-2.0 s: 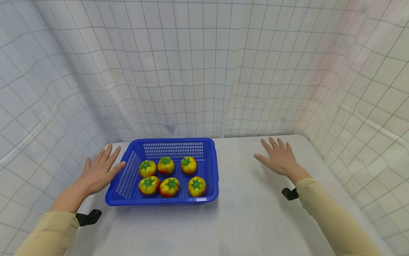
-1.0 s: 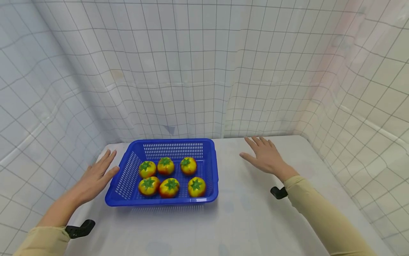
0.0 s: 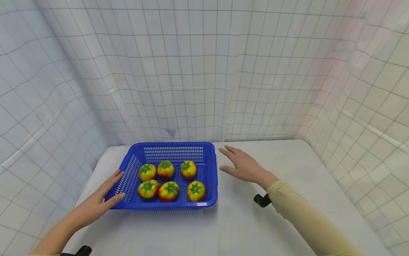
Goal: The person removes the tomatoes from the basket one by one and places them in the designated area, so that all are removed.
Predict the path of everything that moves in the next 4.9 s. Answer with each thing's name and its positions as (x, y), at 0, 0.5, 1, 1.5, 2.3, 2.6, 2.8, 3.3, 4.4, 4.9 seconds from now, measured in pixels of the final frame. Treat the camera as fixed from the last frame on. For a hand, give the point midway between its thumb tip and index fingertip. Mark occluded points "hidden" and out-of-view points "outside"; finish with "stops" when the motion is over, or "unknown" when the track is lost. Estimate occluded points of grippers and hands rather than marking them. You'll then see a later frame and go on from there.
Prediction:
left hand: (117, 182) (117, 188) (118, 198) (116, 202) stops
right hand: (213, 158) (204, 158) (193, 155) (186, 154) (180, 156) (178, 160) (179, 161) (181, 162) (182, 165) (181, 167)

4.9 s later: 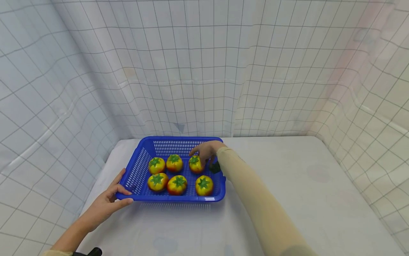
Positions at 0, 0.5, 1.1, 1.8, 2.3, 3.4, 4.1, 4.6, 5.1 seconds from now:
yellow-red tomato: (197, 164) (197, 164) (197, 165) (196, 167) (196, 166) (194, 159) (202, 153) (212, 153) (226, 149)
right hand: (189, 161) (189, 162) (189, 163) (189, 166) (188, 165) (187, 159) (195, 152) (206, 151) (219, 148)

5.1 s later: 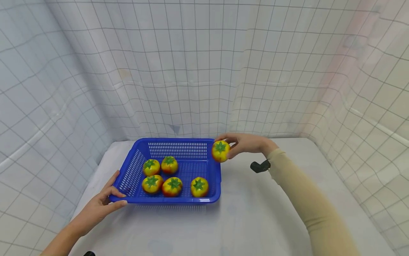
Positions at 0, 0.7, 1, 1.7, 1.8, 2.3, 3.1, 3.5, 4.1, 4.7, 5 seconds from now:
yellow-red tomato: (221, 151) (242, 152) (247, 154) (252, 161) (252, 162) (253, 165) stops
right hand: (215, 150) (236, 151) (241, 153) (246, 160) (247, 161) (247, 163) (246, 165) (246, 164) (248, 162) (253, 160) (256, 158)

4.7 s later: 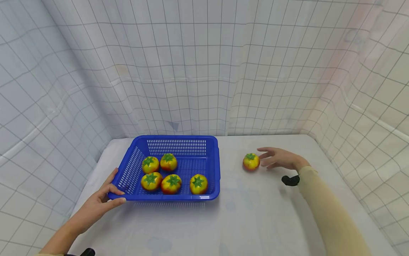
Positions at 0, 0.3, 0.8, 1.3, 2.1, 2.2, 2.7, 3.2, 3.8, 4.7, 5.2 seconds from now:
right hand: (253, 157) (256, 154) (254, 148) (245, 145) (224, 146) (219, 146) (199, 150) (180, 154) (169, 155) (164, 156) (162, 159)

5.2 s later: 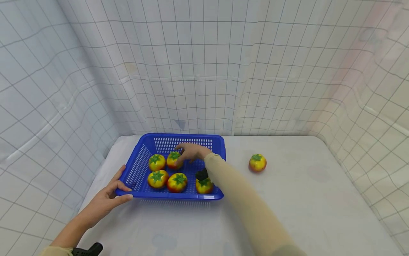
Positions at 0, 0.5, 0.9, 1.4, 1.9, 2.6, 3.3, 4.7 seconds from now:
yellow-red tomato: (175, 161) (175, 161) (175, 161) (175, 161) (174, 160) (176, 155) (182, 151) (226, 145)
right hand: (169, 157) (170, 158) (169, 159) (167, 160) (167, 161) (168, 156) (174, 151) (218, 144)

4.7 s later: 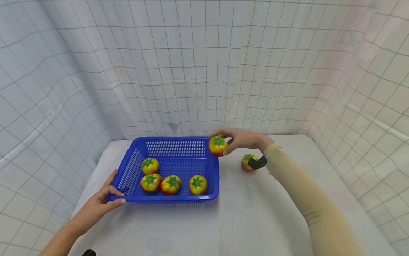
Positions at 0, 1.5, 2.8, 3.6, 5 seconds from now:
yellow-red tomato: (218, 146) (262, 148) (270, 161) stops
right hand: (211, 145) (255, 147) (264, 160) stops

